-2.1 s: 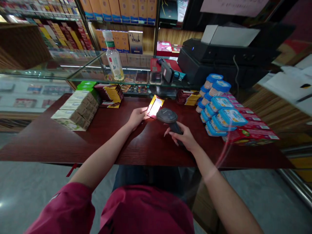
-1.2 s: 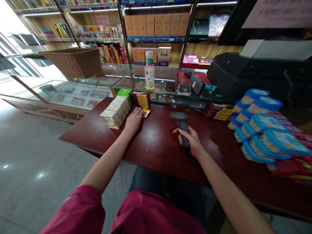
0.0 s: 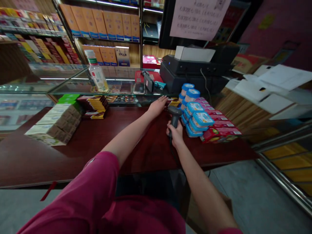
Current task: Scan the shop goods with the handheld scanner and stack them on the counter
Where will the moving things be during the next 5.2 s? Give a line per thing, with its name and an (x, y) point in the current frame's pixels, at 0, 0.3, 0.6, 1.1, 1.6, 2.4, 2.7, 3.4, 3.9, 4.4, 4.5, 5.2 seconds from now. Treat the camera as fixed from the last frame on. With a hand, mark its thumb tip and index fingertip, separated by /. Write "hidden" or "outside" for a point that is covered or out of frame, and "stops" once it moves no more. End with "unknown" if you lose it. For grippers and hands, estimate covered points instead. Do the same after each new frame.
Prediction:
black handheld barcode scanner: (175, 118) (172, 116) (157, 122) (154, 123) (129, 122) (137, 117) (167, 114) (174, 116) (160, 122) (159, 122) (154, 122) (124, 123)
brown and yellow chocolate bar: (170, 99) (165, 97) (143, 110) (138, 110) (96, 115) (93, 116) (93, 114) (93, 114) (93, 114) (93, 114) (93, 114) hidden
brown and yellow chocolate bar: hidden hidden (169, 101) (169, 101) (169, 101) (169, 101) (169, 101) (160, 100) (146, 112) (136, 109) (124, 108) (95, 115)
left hand: (164, 107)/(169, 99) (157, 102)/(160, 99) (138, 113)/(139, 112) (131, 114)/(133, 112) (86, 121)/(92, 118) (101, 122)/(97, 113) (141, 113)/(143, 106) (155, 105)/(157, 102) (143, 115)/(144, 114) (130, 115)/(132, 111) (115, 114)/(119, 109) (96, 123)/(100, 114)
right hand: (167, 124)/(171, 121) (165, 124)/(169, 120) (153, 131)/(156, 128) (151, 132)/(154, 131) (125, 130)/(127, 125) (133, 123)/(135, 119) (159, 119)/(164, 116) (167, 123)/(169, 116) (156, 128)/(155, 124) (155, 127)/(155, 125) (150, 127)/(149, 124) (120, 127)/(120, 125)

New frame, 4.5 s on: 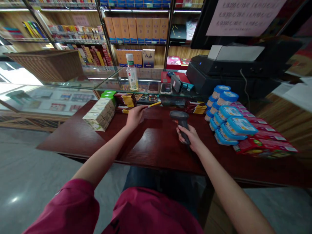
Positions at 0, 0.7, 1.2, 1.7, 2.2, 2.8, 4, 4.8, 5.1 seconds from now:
black handheld barcode scanner: (182, 121) (153, 118) (190, 115) (205, 120) (192, 121) (190, 122) (173, 116) (204, 119) (194, 120)
brown and yellow chocolate bar: (152, 105) (126, 109) (125, 106) (125, 106) (125, 106) (125, 106) hidden hidden hidden
brown and yellow chocolate bar: (196, 103) (196, 103) (196, 103) (199, 104) (174, 109) (170, 108) (125, 107) (127, 105) (127, 105)
brown and yellow chocolate bar: hidden hidden hidden hidden (196, 104) (196, 104) (196, 104) (191, 105) (174, 107)
left hand: (144, 110)/(148, 106) (127, 116)/(130, 109) (147, 116)/(149, 108) (192, 108)/(197, 104) (169, 111)/(167, 107) (165, 111)/(165, 108) (129, 114)/(131, 106) (186, 108)/(190, 106) (168, 111)/(169, 110)
right hand: (178, 126)/(176, 123) (150, 122)/(149, 120) (181, 120)/(186, 114) (197, 122)/(199, 119) (187, 130)/(186, 124) (185, 129)/(184, 124) (169, 117)/(168, 115) (196, 123)/(198, 118) (187, 128)/(187, 122)

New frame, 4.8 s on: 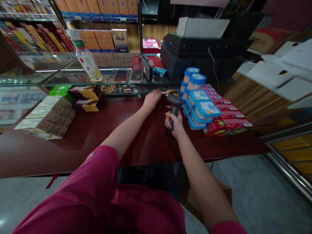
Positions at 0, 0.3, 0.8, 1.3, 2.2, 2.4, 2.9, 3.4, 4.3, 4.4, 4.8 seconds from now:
black handheld barcode scanner: (175, 107) (162, 110) (152, 115) (140, 113) (120, 116) (132, 110) (172, 104) (166, 104) (146, 111) (141, 109) (121, 109)
brown and yellow chocolate bar: (165, 93) (146, 97) (142, 101) (112, 96) (84, 104) (85, 101) (85, 101) (85, 101) (85, 101) (85, 101) hidden
brown and yellow chocolate bar: hidden (169, 93) (169, 93) (169, 93) (169, 93) (169, 93) (160, 94) (151, 96) (122, 93) (110, 89) (87, 103)
left hand: (160, 97)/(163, 94) (140, 103)/(142, 101) (136, 105)/(137, 103) (100, 103)/(105, 99) (90, 118)/(88, 105) (101, 115)/(99, 103) (161, 102)/(167, 92) (145, 99)/(147, 97) (117, 99)/(118, 96) (105, 98)/(107, 93) (77, 109)/(85, 102)
right hand: (166, 113)/(169, 108) (155, 120)/(157, 113) (147, 126)/(147, 120) (134, 122)/(136, 116) (116, 123)/(118, 118) (123, 117)/(129, 112) (163, 107)/(169, 104) (157, 109)/(160, 105) (140, 119)/(143, 113) (135, 116)/(139, 111) (114, 114)/(120, 110)

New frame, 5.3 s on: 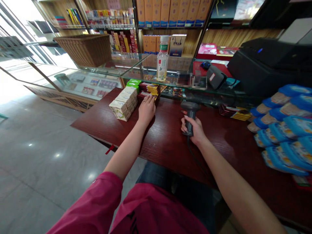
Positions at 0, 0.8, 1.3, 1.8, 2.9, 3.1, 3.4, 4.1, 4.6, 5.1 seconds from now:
black handheld barcode scanner: (191, 113) (245, 121) (235, 120) (213, 120) (182, 114) (176, 113) (207, 115) (260, 125) (248, 122) (234, 124)
brown and yellow chocolate bar: (235, 110) (226, 105) (220, 102) (194, 105) (150, 95) (146, 94) (146, 94) (154, 93) stops
brown and yellow chocolate bar: hidden hidden hidden (235, 110) (235, 110) (235, 110) (235, 110) (235, 110) (213, 102) (206, 106)
left hand: (154, 104)/(156, 97) (220, 115)/(233, 107) (208, 104)/(209, 103) (186, 107)/(187, 105) (152, 104)/(157, 96) (150, 107)/(153, 97) (149, 105)/(151, 96) (224, 117)/(233, 107) (207, 108)/(208, 106) (201, 110)/(204, 111)
right hand: (184, 116)/(184, 113) (230, 122)/(234, 119) (224, 121)/(225, 118) (207, 125)/(204, 123) (176, 119)/(177, 116) (169, 118)/(171, 115) (198, 117)/(199, 114) (254, 122)/(249, 123) (241, 124)/(235, 121) (227, 129)/(220, 125)

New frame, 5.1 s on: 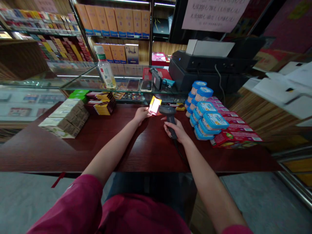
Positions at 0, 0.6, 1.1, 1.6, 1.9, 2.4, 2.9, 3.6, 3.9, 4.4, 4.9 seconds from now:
black handheld barcode scanner: (169, 116) (159, 116) (126, 119) (131, 118) (153, 111) (183, 110) (172, 111) (157, 119) (158, 118) (131, 120) (134, 119)
brown and yellow chocolate bar: (154, 106) (107, 101) (96, 104) (94, 102) (96, 101) (96, 101) (96, 101) (96, 101) (96, 101) hidden hidden
brown and yellow chocolate bar: (178, 105) (178, 105) (178, 105) (178, 105) (178, 105) (178, 105) (156, 106) (146, 109) (132, 106) (90, 101) (93, 101)
left hand: (151, 110)/(154, 110) (98, 108)/(105, 102) (100, 114)/(104, 104) (98, 116)/(101, 103) (117, 117)/(124, 104) (167, 112)/(171, 103) (149, 109)/(150, 108) (141, 113)/(144, 110) (123, 111)/(127, 107) (83, 108)/(90, 106) (85, 106)/(92, 105)
right hand: (164, 122)/(163, 120) (154, 121)/(154, 118) (121, 125)/(123, 121) (127, 123)/(127, 120) (146, 115)/(149, 111) (176, 114)/(177, 109) (167, 117)/(165, 113) (152, 125)/(153, 124) (152, 124)/(152, 121) (124, 126)/(127, 123) (129, 125)/(130, 122)

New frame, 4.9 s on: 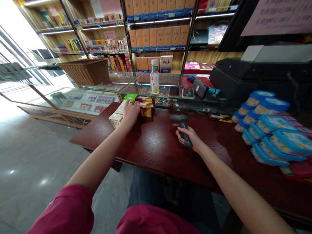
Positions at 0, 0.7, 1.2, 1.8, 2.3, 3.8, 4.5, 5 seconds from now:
black handheld barcode scanner: (181, 124) (207, 121) (230, 123) (221, 123) (201, 129) (189, 125) outside outside
brown and yellow chocolate bar: (221, 118) (221, 118) (221, 118) (204, 113) (185, 116) (146, 101) (153, 103) (153, 103)
blue-lidded snack tub: (292, 143) (292, 143) (292, 143) (292, 143) (292, 143) (292, 143) (292, 143) (283, 134)
left hand: (138, 107)/(141, 107) (151, 114)/(151, 102) (211, 121)/(216, 114) (190, 113)/(192, 114) (178, 119)/(177, 117) (145, 111)/(149, 104) (255, 147)/(274, 134) (281, 135)/(286, 130)
right hand: (177, 129)/(175, 126) (200, 125)/(199, 122) (220, 124)/(223, 121) (215, 127)/(212, 123) (197, 138)/(194, 133) (185, 130)/(181, 125) (272, 167)/(283, 165) (295, 198)/(301, 189)

